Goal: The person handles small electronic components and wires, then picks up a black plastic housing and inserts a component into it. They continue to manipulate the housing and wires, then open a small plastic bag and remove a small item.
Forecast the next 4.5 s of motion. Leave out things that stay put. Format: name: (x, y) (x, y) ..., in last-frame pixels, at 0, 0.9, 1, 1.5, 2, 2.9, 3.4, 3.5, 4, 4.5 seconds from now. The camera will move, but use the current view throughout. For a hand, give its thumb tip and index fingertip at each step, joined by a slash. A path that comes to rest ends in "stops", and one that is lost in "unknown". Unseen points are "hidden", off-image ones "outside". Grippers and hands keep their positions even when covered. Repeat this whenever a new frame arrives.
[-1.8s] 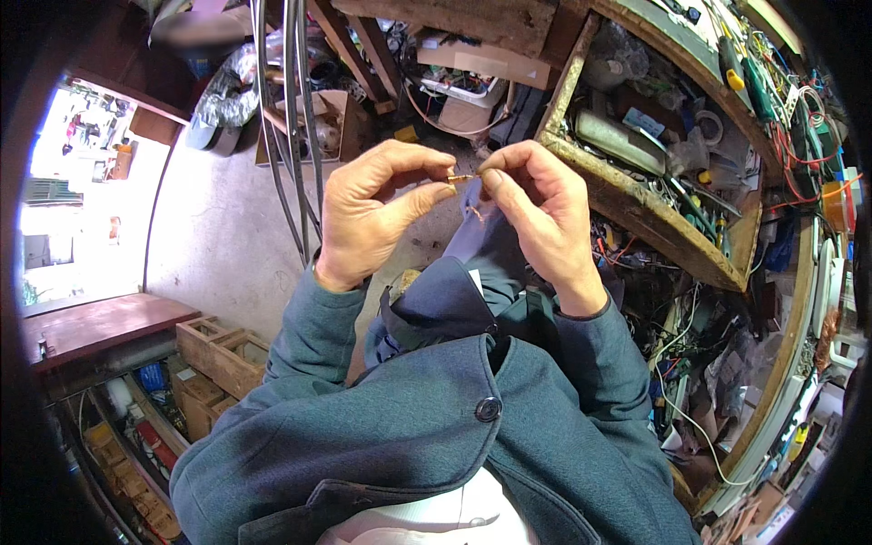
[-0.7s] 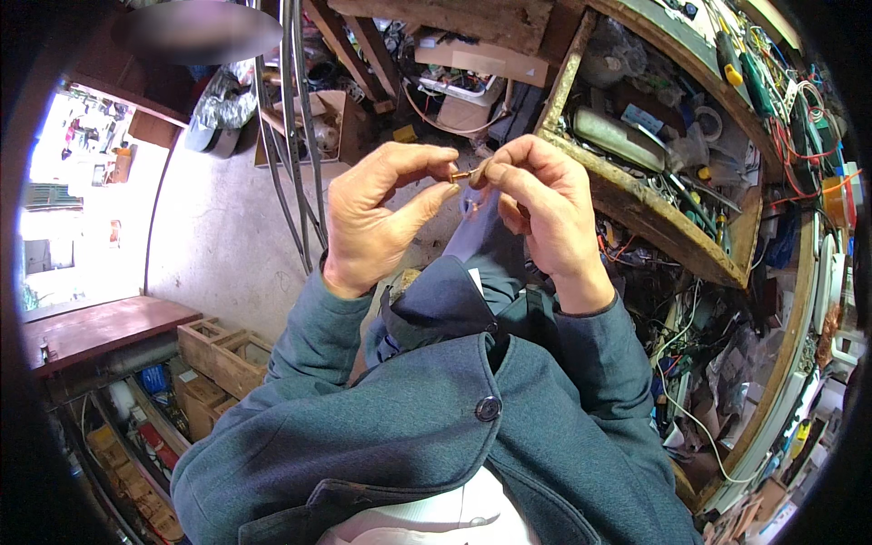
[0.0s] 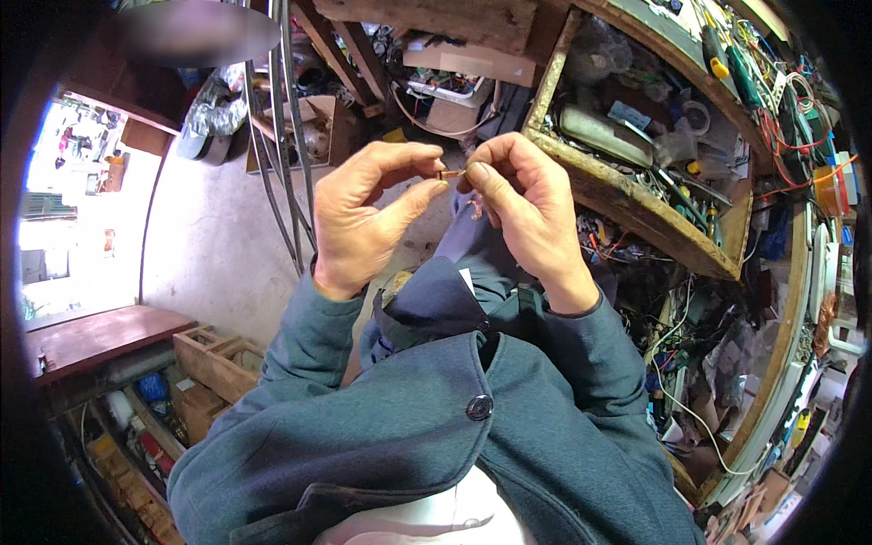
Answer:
tangle of thin copper wire: (477, 206) (468, 203) (460, 208) (491, 198) (460, 204) (487, 170) (470, 206) (468, 201) (496, 185) (448, 214)
left hand: (435, 191)/(431, 151) (426, 187)/(419, 154) (434, 189)/(430, 157) (427, 189)/(419, 153) (427, 195)/(425, 160) (423, 188)/(417, 152) (435, 195)/(428, 160) (437, 194)/(428, 162) (422, 187)/(413, 155) (423, 195)/(420, 162)
right hand: (470, 170)/(469, 169) (468, 165)/(460, 153) (451, 180)/(451, 169) (486, 163)/(484, 171) (468, 176)/(471, 181) (494, 158)/(495, 166) (456, 178)/(460, 185) (459, 180)/(464, 187) (500, 157)/(494, 165) (466, 174)/(468, 178)

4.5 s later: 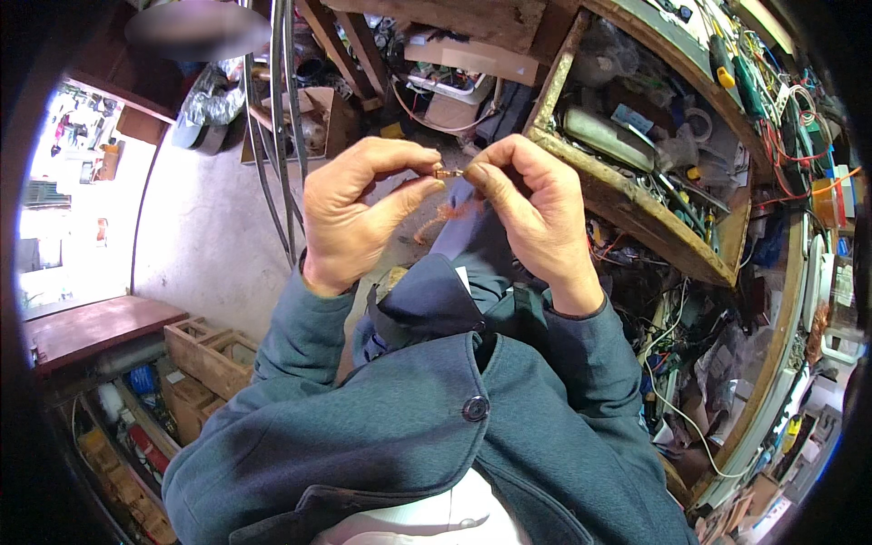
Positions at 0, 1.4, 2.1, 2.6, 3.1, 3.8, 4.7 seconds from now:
tangle of thin copper wire: (451, 211) (458, 205) (452, 199) (480, 208) (494, 169) (513, 190) (498, 171)
tiny dark coil bobbin: (440, 173) (446, 172) (444, 171) (447, 175) (433, 163) (427, 160) (426, 155)
right hand: (472, 172)/(473, 176) (464, 174)/(465, 175) (455, 179)/(456, 173) (473, 177)/(480, 180) (497, 159)/(494, 154) (520, 155)/(517, 162) (511, 150)/(505, 157)

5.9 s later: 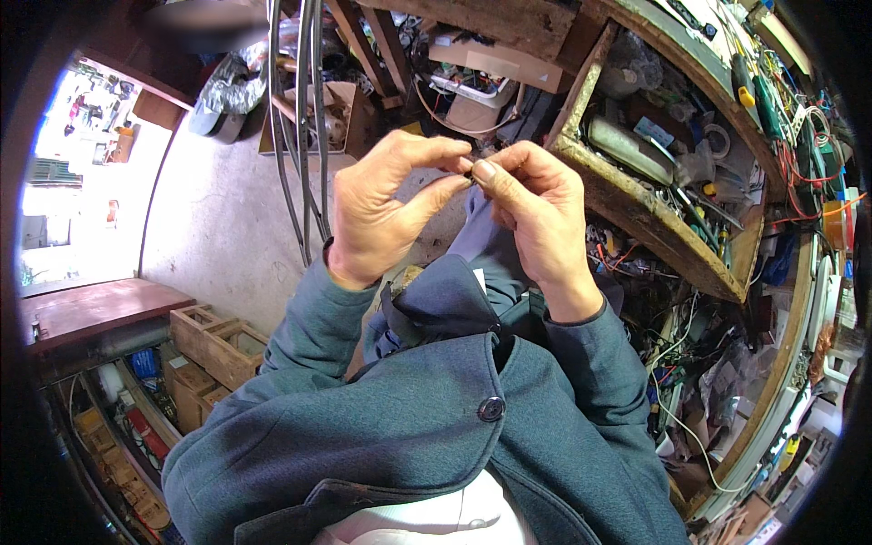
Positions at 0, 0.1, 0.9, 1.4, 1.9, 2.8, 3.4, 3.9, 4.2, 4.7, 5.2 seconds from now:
tangle of thin copper wire: (488, 195) (490, 195) (488, 184) (523, 164) (552, 165) (564, 169) (560, 169) (542, 170) (529, 165) (502, 175) (483, 180)
tiny dark coil bobbin: (469, 170) (471, 170) (456, 164) (447, 157) (436, 150) (393, 127) (422, 167) hidden hidden hidden hidden
left hand: (460, 185)/(461, 147) (461, 185)/(463, 146) (456, 185)/(435, 125) (445, 180)/(422, 122) (436, 169)/(411, 114) (385, 137)/(402, 128) (412, 167)/(419, 164) (433, 129)/(456, 136) (476, 138)/(531, 159) (467, 138)/(516, 138) (484, 148)/(498, 140)
right hand: (481, 166)/(479, 175) (484, 165)/(481, 172) (499, 158)/(497, 162) (553, 147)/(549, 149) (604, 142)/(595, 146) (625, 148)/(618, 151) (621, 153)/(613, 157) (613, 141)/(604, 146) (592, 133)/(582, 135) (535, 160)/(540, 160) (495, 211)/(530, 132)

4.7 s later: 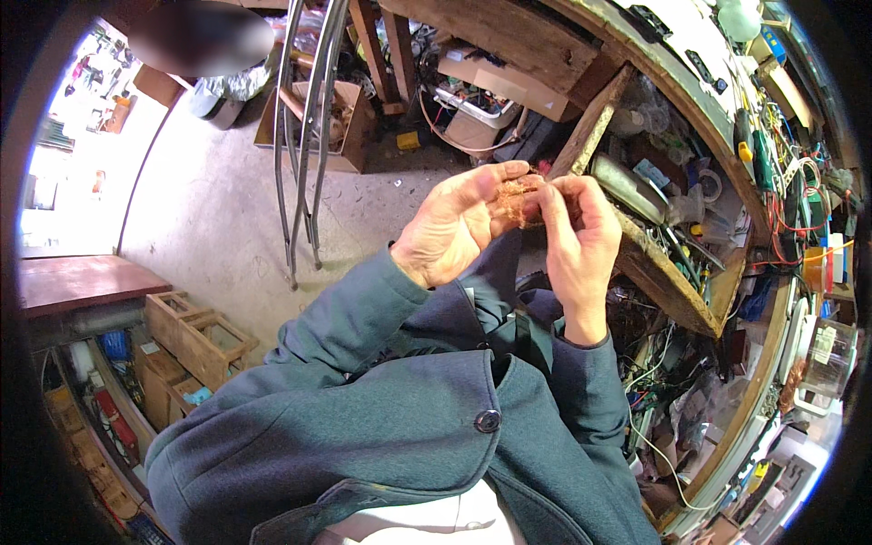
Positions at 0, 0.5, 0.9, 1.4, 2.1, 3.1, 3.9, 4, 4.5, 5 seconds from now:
tangle of thin copper wire: (510, 203) (490, 205) (517, 202) (557, 220) (547, 191) hidden (574, 194) (587, 206) (812, 345) (798, 370)
left hand: (484, 165)/(526, 169) (495, 175)/(508, 168) (509, 189)/(527, 177) (529, 197)/(526, 133) (533, 182)/(541, 166) (506, 166)/(531, 162) (551, 152)/(582, 150) (567, 154)/(596, 154) (569, 170)/(583, 148) (517, 156)/(531, 153)
right hand: (543, 192)/(547, 193) (501, 238)/(543, 166) (521, 218)/(537, 185) (564, 210)/(562, 201) (561, 195)/(552, 172) (529, 197)/(537, 183) (588, 191)/(590, 183) (599, 200)/(602, 194) (814, 340)/(819, 330) (801, 375)/(804, 373)

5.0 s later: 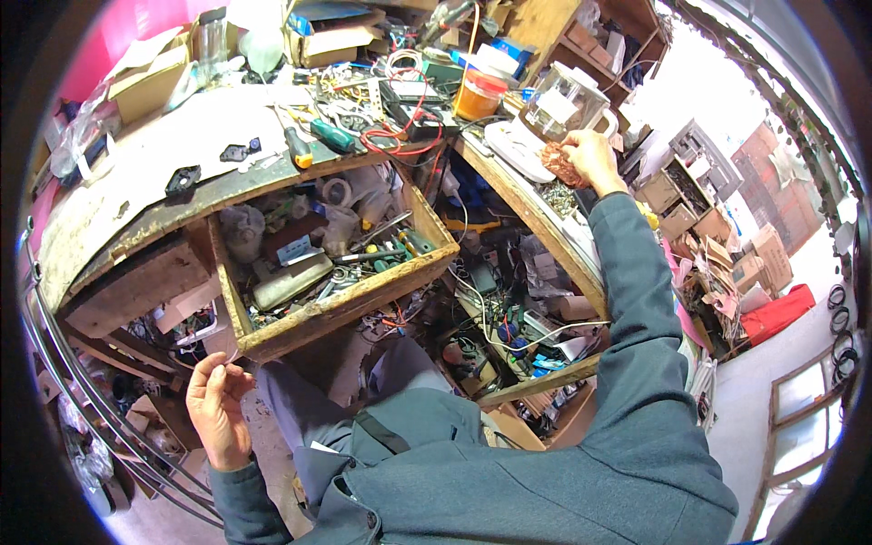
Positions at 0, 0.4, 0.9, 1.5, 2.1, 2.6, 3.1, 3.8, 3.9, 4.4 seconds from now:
left hand: (215, 368)/(219, 355) (229, 377)/(233, 364) (234, 373)/(232, 359) (270, 290)/(267, 279) (260, 292)/(260, 282) (256, 298)/(259, 288) (266, 298)/(269, 292) (268, 285)/(270, 278) (265, 284)/(268, 278) (258, 282)/(261, 276)
right hand: (566, 148)/(567, 143) (580, 148)/(580, 141) (464, 145)/(465, 136) (292, 151)/(293, 149) (274, 154)/(262, 146) (440, 181)/(438, 173) (580, 197)/(576, 193) (323, 174)/(322, 171) (301, 161)/(300, 158) (271, 151)/(263, 152)

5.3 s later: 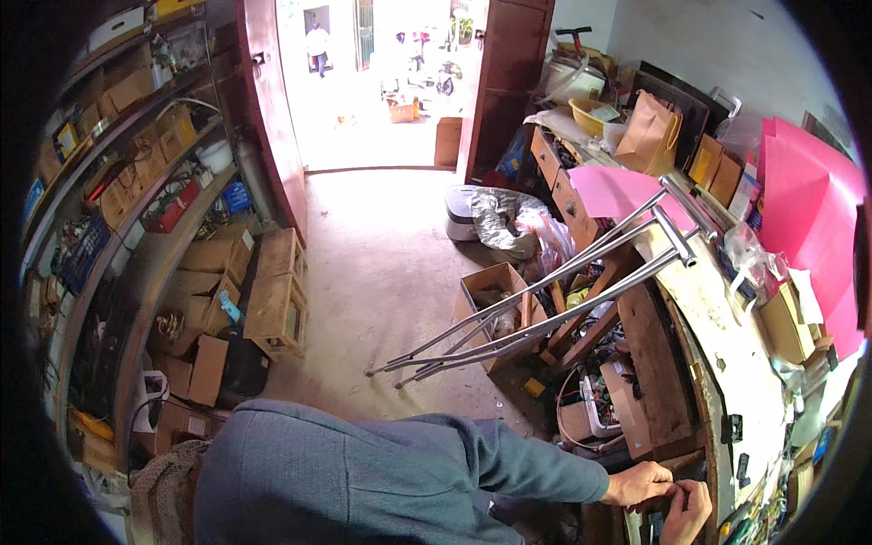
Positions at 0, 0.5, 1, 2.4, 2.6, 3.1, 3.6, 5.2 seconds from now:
square black plastic housing: (732, 428) (732, 428) (732, 428) (738, 433) (733, 443) (729, 447) (713, 476) (669, 495)
small dark plastic component: (744, 481) (744, 481) (742, 479) hidden hidden hidden hidden (747, 459)
left hand: (674, 489)/(661, 496) (662, 488)/(658, 493) (658, 493)/(654, 496) (656, 495)/(652, 498) (657, 495)/(653, 499) (657, 496)/(652, 499) (657, 503)/(651, 501) (669, 483)/(657, 493)
right hand: (678, 489)/(684, 482) (689, 493)/(695, 485) (744, 483)/(752, 474) (723, 445)/(760, 424) (716, 453)/(751, 436) (721, 457)/(745, 444) (701, 485)/(728, 469) (740, 505)/(747, 500)

